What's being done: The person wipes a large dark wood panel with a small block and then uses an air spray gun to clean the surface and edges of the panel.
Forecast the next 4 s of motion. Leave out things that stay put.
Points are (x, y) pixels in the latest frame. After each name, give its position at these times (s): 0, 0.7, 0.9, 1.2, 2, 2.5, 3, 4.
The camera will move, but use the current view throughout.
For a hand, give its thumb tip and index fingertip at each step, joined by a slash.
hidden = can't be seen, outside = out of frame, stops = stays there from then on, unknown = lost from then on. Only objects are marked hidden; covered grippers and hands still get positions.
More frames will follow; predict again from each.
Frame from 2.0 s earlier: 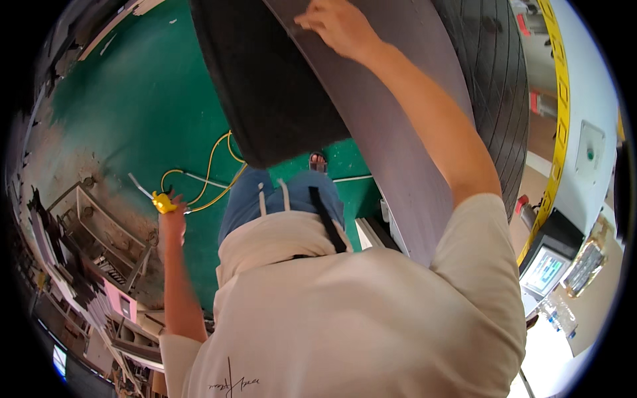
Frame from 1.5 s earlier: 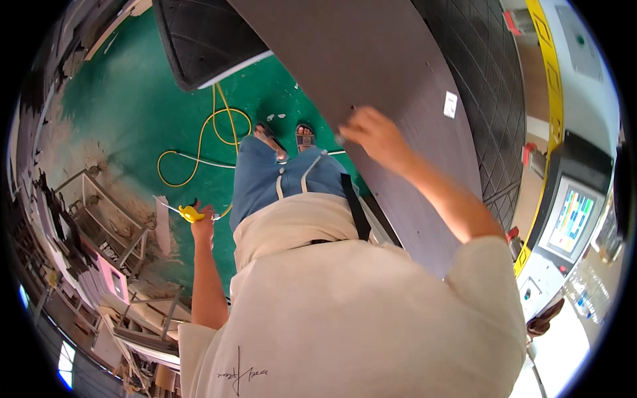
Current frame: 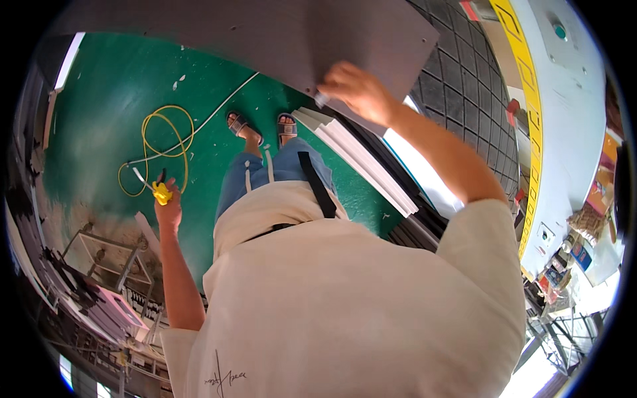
yellow air spray gun with hose: (161, 193) (217, 138) (249, 137) (293, 159) (209, 173) (221, 187) (290, 176) (267, 5)
small gray scraper block: (321, 99) (366, 126) (379, 109) (393, 120) (308, 90) (371, 135) (397, 111) (378, 72)
left hand: (175, 192)/(169, 179) (227, 148)/(218, 130) (258, 145)/(241, 134) (298, 171)/(276, 163) (225, 178)/(209, 186) (232, 191)/(221, 197) (296, 183)/(278, 180) (266, 34)/(232, 41)
right hand: (339, 94)/(322, 88) (380, 126)/(376, 117) (383, 122)/(381, 114) (395, 127)/(395, 121) (323, 91)/(315, 86) (379, 131)/(373, 128) (406, 116)/(404, 112) (379, 74)/(380, 70)

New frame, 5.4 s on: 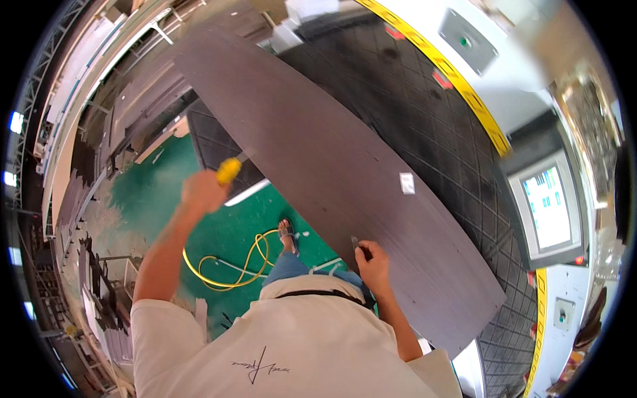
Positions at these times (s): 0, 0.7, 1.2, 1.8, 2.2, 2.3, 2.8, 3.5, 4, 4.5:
yellow air spray gun with hose: (229, 170) (243, 77) (168, 55) (204, 36) (206, 114) (209, 140) (227, 115) (378, 368) (301, 282) (383, 245)
large dark wood panel: (333, 169) (333, 169) (333, 169) (333, 169) (333, 169) (333, 169) (333, 169) (333, 169) (360, 157) (375, 175)
small gray scraper block: (355, 244) (337, 187) (338, 203) (332, 174) (500, 52) (516, 40) hidden hidden hidden hidden
left hand: (227, 185)/(213, 189) (237, 90)/(236, 91) (164, 63)/(163, 66) (208, 41)/(206, 46) (200, 125)/(197, 119) (203, 147)/(206, 143) (232, 122)/(241, 127) (282, 185)/(305, 171) (270, 161)/(294, 155) (316, 173)/(343, 167)
right hand: (360, 249)/(363, 244) (339, 194)/(340, 193) (340, 209)/(342, 208) (330, 186)/(333, 186) (489, 58)/(496, 63) (515, 43)/(520, 42) (231, 129)/(244, 117) (355, 366)/(353, 367) (299, 288)/(309, 278) (392, 236)/(411, 230)

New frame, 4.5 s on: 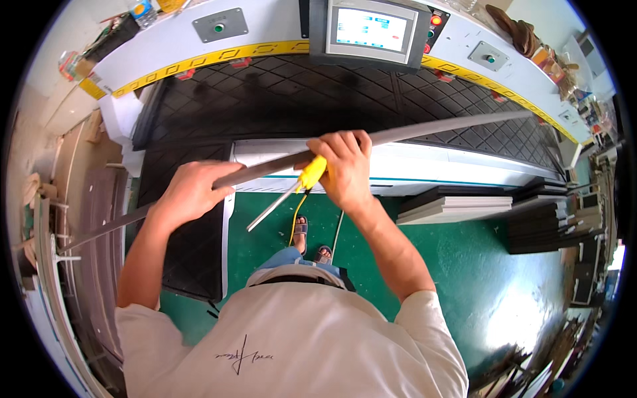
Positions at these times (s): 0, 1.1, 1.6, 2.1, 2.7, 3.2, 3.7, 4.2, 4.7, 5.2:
yellow air spray gun with hose: (313, 173) (307, 134) (335, 161) (347, 162) (287, 238) (158, 272) (122, 265) (137, 232) (179, 239) (200, 259)
large dark wood panel: (284, 163) (333, 210) (307, 233) (288, 230) (271, 224) stops
left hand: (233, 188)/(242, 167) (240, 272)/(251, 261) (270, 298)/(282, 287) (281, 271)/(290, 268) (231, 267)/(216, 258) (127, 282)/(120, 282) (121, 284)/(117, 284) (115, 227)/(109, 224) (151, 225)/(145, 210) (191, 263)/(187, 242)
right hand: (311, 164)/(312, 146) (317, 148)/(326, 146) (330, 173)/(345, 168) (348, 171)/(335, 176) (293, 254)/(296, 258) (159, 277)/(167, 277) (121, 265)/(129, 260) (135, 239)/(144, 240) (172, 258)/(185, 256) (193, 274)/(207, 271)

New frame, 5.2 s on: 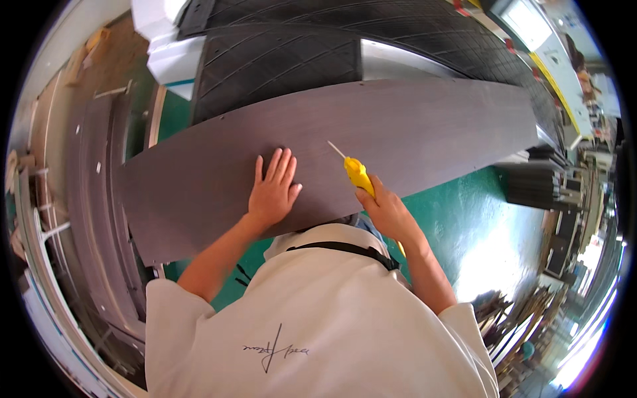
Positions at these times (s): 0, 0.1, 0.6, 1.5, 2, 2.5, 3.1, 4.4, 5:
yellow air spray gun with hose: (357, 174) (351, 193) (388, 186) (471, 216) (488, 199) (474, 124) (523, 144) (520, 125) (534, 106)
left hand: (299, 187)/(293, 159) (315, 187)/(311, 158) (231, 140)/(209, 128) (386, 90)/(383, 70) (376, 84)/(375, 68) (429, 90)/(423, 71) (480, 94)/(477, 78) (475, 88)/(468, 72) (501, 95)/(497, 79)
right hand: (354, 197)/(360, 192) (360, 209)/(362, 207) (395, 201)/(388, 202) (466, 228)/(467, 224) (484, 211)/(481, 212) (481, 132)/(473, 132) (523, 151)/(521, 153) (524, 131)/(517, 131) (532, 110)/(529, 113)

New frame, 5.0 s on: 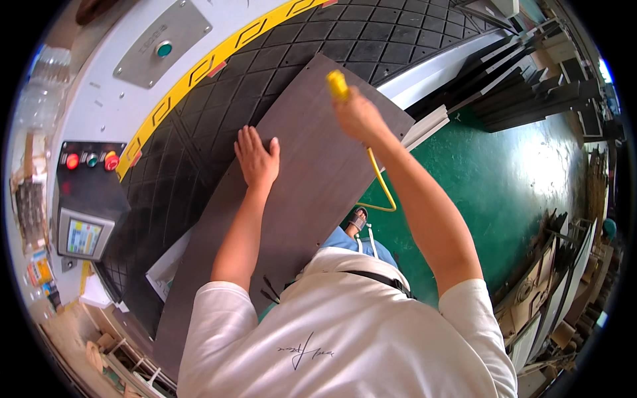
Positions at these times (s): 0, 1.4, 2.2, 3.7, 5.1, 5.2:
yellow air spray gun with hose: (337, 86) (443, 184) (230, 245) (213, 233) (226, 157) (226, 156)
small gray scraper block: hidden hidden hidden (250, 194) (423, 135) (410, 140)
left hand: (275, 139)/(250, 126) (371, 155)/(371, 131) (258, 270)/(258, 260) (233, 244)/(216, 238) (240, 173)/(228, 163) (239, 173)/(228, 164)
right hand: (329, 108)/(340, 107) (439, 205)/(444, 199) (246, 267)/(239, 258) (255, 199)/(252, 191) (423, 134)/(422, 134) (415, 143)/(412, 141)

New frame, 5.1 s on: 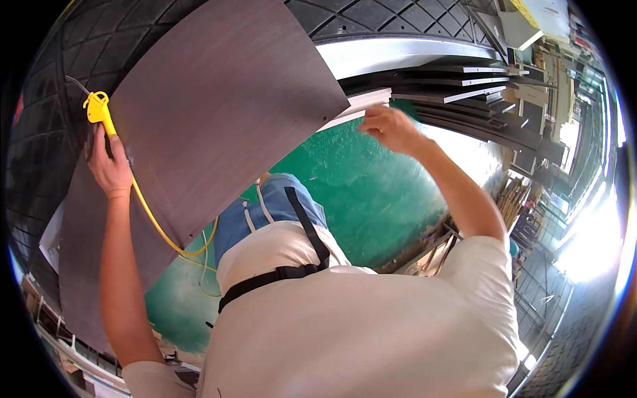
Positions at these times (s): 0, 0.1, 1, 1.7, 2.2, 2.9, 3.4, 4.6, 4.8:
yellow air spray gun with hose: (99, 110) (99, 109) (100, 106) (88, 152) (139, 316) (172, 331) (141, 359) (89, 328) (89, 336)
small gray scraper block: (361, 129) (343, 131) (333, 71) (370, 71) (390, 73) (161, 243) (55, 302) hidden hidden
left hand: (112, 135)/(101, 118) (111, 135)/(101, 120) (113, 130)/(101, 115) (110, 180)/(100, 157) (152, 321)/(143, 316) (179, 336)/(175, 337) (143, 357)/(149, 357) (104, 337)/(104, 329) (97, 331)/(94, 331)
right hand: (362, 127)/(361, 127) (347, 137)/(344, 133) (339, 82)/(339, 77) (183, 224)/(180, 223) (381, 78)/(384, 79) (165, 250)/(165, 240) (59, 304)/(56, 301) (93, 332)/(90, 324) (93, 342)/(91, 333)

